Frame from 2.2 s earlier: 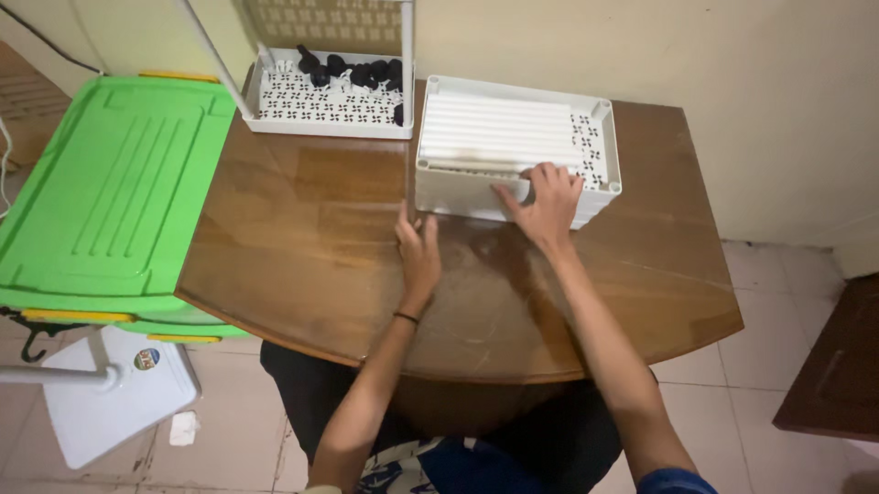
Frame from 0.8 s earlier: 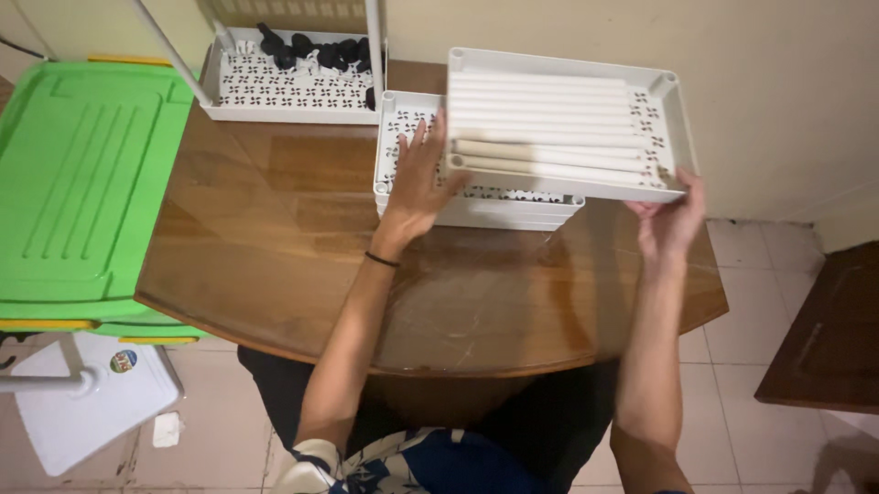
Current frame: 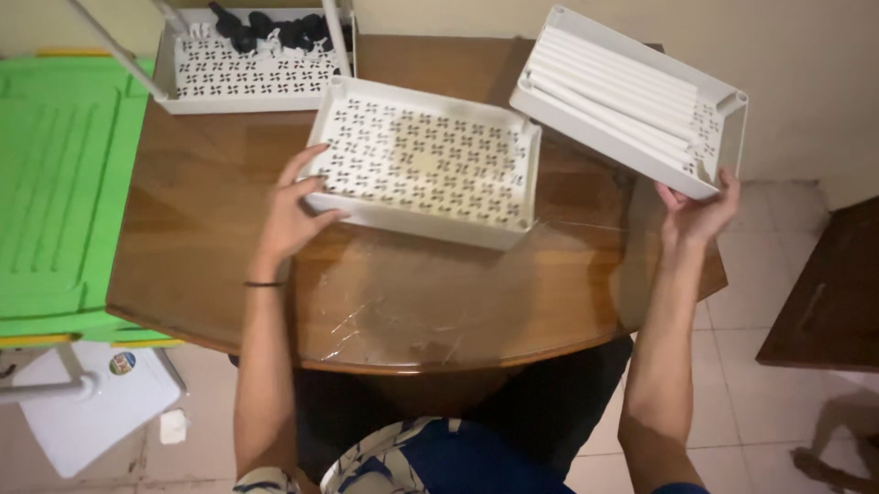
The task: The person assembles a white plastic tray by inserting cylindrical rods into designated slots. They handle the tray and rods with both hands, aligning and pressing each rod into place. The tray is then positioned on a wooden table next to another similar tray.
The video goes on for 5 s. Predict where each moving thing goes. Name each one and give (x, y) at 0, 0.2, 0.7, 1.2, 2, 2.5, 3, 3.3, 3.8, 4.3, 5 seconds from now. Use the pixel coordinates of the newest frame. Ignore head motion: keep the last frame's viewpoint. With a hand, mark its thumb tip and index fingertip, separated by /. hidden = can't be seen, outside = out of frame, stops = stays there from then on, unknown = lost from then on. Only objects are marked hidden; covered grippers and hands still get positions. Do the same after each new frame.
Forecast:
white plastic tray holding rods: (629, 106) (607, 104) (500, 113) (499, 132) (468, 122) (469, 125) (467, 128) (506, 133) (519, 139) stops
stack of white perforated trays: (426, 162) (377, 176) (214, 131) stops
white plastic rod: hidden hidden hidden hidden hidden (457, 147) (518, 90) (538, 92) (518, 112) (489, 114) (481, 116)
left hand: (345, 215)/(328, 194) (298, 225)/(267, 208) (227, 228)/(183, 199) (370, 214)/(360, 175) (432, 140)/(429, 121) (429, 148)/(428, 139) (399, 137)/(377, 115) (437, 166)/(419, 130) (451, 196)/(447, 163) (450, 192)/(446, 173) (446, 200)/(443, 177)
right hand: (726, 171)/(706, 155) (690, 156)/(669, 140) (580, 146)/(575, 147) (583, 165)/(591, 155) (558, 143)/(566, 137) (495, 162)/(487, 142) (514, 131)/(521, 118) (509, 129)/(513, 123) (458, 163)/(461, 146) (448, 164)/(451, 150) (440, 170)/(443, 158)

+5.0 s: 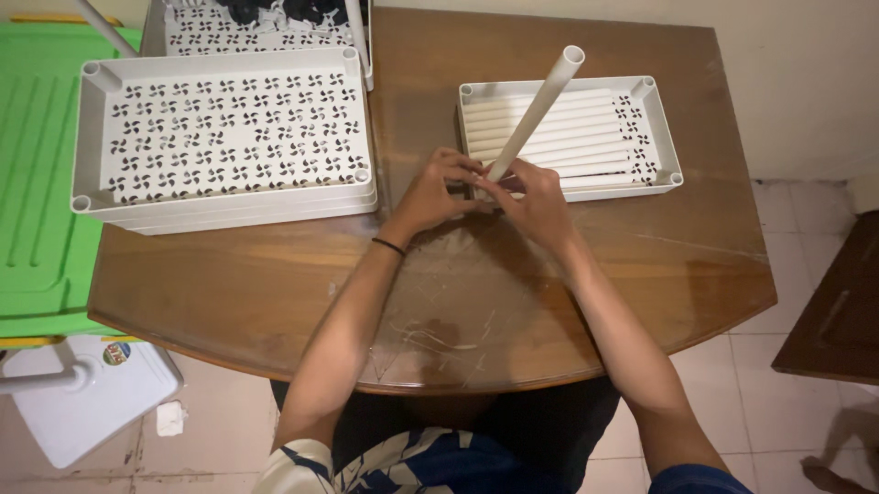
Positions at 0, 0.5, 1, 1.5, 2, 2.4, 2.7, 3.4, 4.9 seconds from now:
white plastic tray holding rods: (569, 140) (574, 140) (573, 145) (571, 143) (574, 144) (572, 142) (573, 148) (580, 159) (568, 169)
white plastic rod: (532, 119) (523, 90) (542, 118) (542, 135) (527, 148) (536, 129) (537, 131) (522, 127) (499, 125)
left hand: (485, 210)/(481, 183) (493, 210)/(486, 187) (486, 207)/(486, 187) (485, 212)/(480, 197) (478, 211)/(485, 196) (501, 194)/(499, 160) (499, 196)/(498, 168) (489, 198)/(492, 161) (484, 131)/(479, 169)
right hand: (482, 182)/(485, 167) (479, 175)/(497, 169) (485, 185)/(499, 157) (505, 185)/(499, 167) (498, 188)/(496, 172) (501, 178)/(501, 161) (496, 179)/(503, 157) (510, 216)/(514, 189) (508, 222)/(488, 210)

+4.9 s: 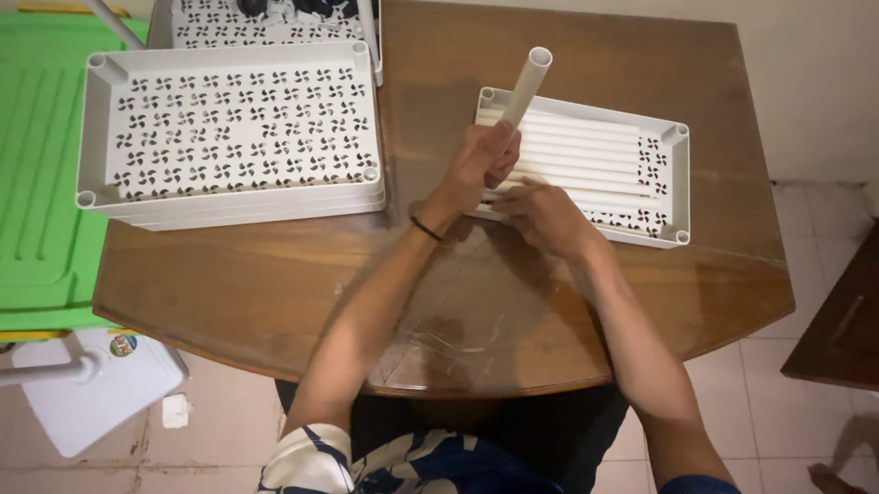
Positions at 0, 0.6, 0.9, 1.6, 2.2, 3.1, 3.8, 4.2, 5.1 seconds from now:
white plastic tray holding rods: (580, 167) (589, 166) (585, 169) (575, 159) (579, 150) stops
white plastic rod: (511, 121) (516, 124) (511, 126) (511, 122) (510, 106) (519, 102) (516, 92) (508, 99) (515, 100)
left hand: (496, 127)/(490, 165) (526, 125)/(536, 120) (519, 107)/(534, 126) (509, 95)/(503, 142) (515, 91)/(525, 119) (511, 94)/(500, 138) (517, 86)/(531, 101) (507, 83)/(516, 118) (527, 70)/(539, 62)
right hand: (516, 219)/(497, 206) (508, 215)/(495, 207) (510, 219)/(492, 207) (510, 218)/(492, 212) (490, 205)/(486, 192) (484, 196)/(485, 185) (486, 193)/(493, 183) (482, 197)/(486, 187) (485, 199)/(488, 189)

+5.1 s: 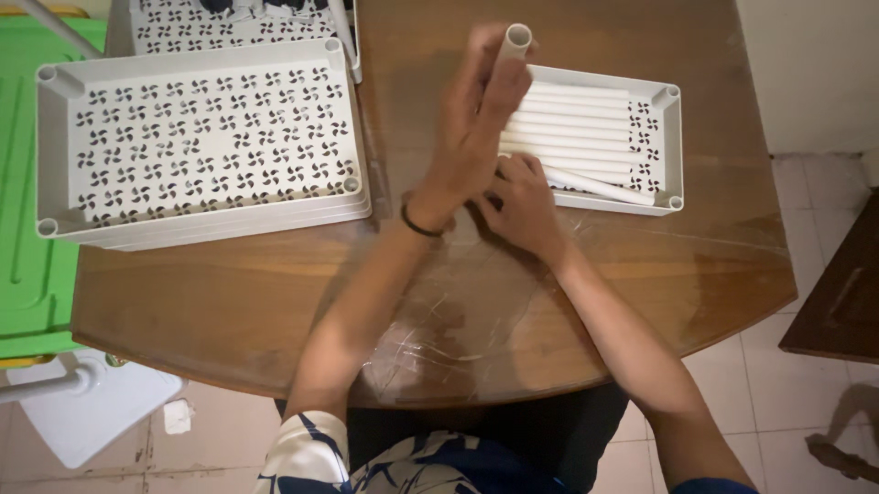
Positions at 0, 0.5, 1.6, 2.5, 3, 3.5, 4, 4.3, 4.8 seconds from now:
white plastic tray holding rods: (577, 139) (573, 139) (589, 136) (571, 137) (556, 150) (553, 145) (550, 147) (549, 148) (554, 137)
white plastic rod: (497, 99) (495, 115) (506, 79) (499, 106) (476, 127) (474, 140) (471, 140) (471, 142) (469, 127)
left hand: (509, 67)/(523, 55) (513, 78)/(511, 113) (488, 101)/(493, 137) (476, 128)/(483, 164) (472, 161)/(476, 175) (470, 164)/(466, 193) (469, 164)/(478, 166) (460, 165)/(462, 195) (480, 160)/(470, 147)
right hand: (473, 196)/(476, 185) (469, 201)/(474, 190) (489, 179)/(486, 165) (477, 199)/(476, 184) (465, 207)/(464, 195) (465, 214)/(464, 203) (465, 217)/(462, 204) (462, 222)/(459, 209) (467, 209)/(468, 194)

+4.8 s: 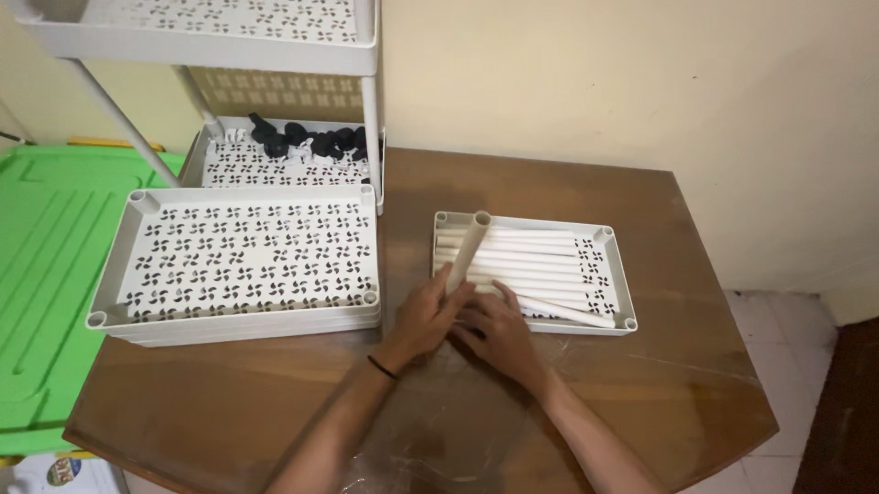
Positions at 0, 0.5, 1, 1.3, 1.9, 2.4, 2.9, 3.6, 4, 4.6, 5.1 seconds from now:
white plastic tray holding rods: (532, 273) (527, 267) (522, 264) (515, 258) (510, 251) (488, 243) (490, 239) (505, 238) stops
white plastic rod: (460, 261) (447, 232) (440, 213) (432, 203) (431, 154) (412, 119) (432, 105) (447, 126) (445, 148) (449, 162) (449, 162)
white plastic rod: (547, 307) (537, 278) (552, 266) (607, 273) (588, 292) (520, 292) (551, 284) (613, 262) (574, 227) (523, 248) (470, 252)
left hand: (468, 288)/(460, 276) (457, 277)/(437, 248) (455, 290)/(431, 239) (448, 285)/(432, 248) (463, 310)/(452, 258) (483, 355)/(464, 258) (477, 333)/(462, 266) (487, 335)/(484, 292) (477, 328)/(472, 289) (474, 315)/(475, 294) (463, 314)/(459, 299)
right hand: (456, 330)/(457, 316) (535, 296)/(529, 272) (556, 274)/(554, 251) (584, 272)/(608, 269) (582, 296)/(610, 278) (525, 299)/(530, 295) (536, 294)/(541, 274) (574, 287)/(560, 285) (532, 263)/(526, 263) (488, 277)/(487, 284) (457, 279)/(456, 287)

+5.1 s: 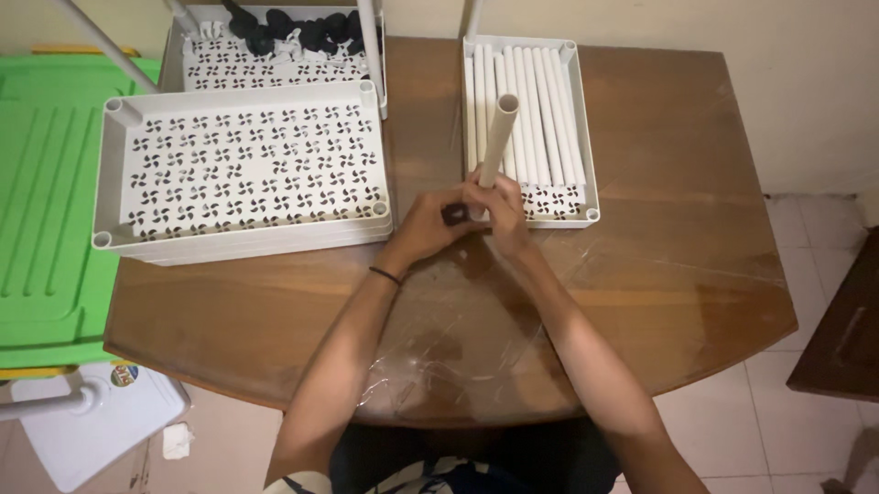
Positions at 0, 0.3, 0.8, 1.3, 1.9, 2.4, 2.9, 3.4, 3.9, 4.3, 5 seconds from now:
white plastic tray holding rods: (529, 133) (531, 133) (531, 135) (530, 136) (531, 133) (538, 138) (524, 128) (503, 119) (505, 120) (500, 112) (492, 107)
white plastic rod: (474, 14) (474, 14) (474, 14) (474, 14) (474, 14) (474, 14) outside outside outside outside outside
white plastic rod: (493, 154) (515, 146) (538, 143) (530, 137) (524, 148) (528, 147) (539, 150) (522, 157) (517, 172) (507, 152) (503, 153)
right hand: (477, 186)/(476, 195) (478, 177)/(490, 199) (491, 177)/(508, 199) (488, 181)/(499, 199) (483, 170)/(488, 200) (498, 150)/(501, 165) (503, 147)/(518, 180) (485, 154)/(496, 183) (483, 180)/(494, 190) (475, 150)/(480, 156) (471, 149)/(490, 176)

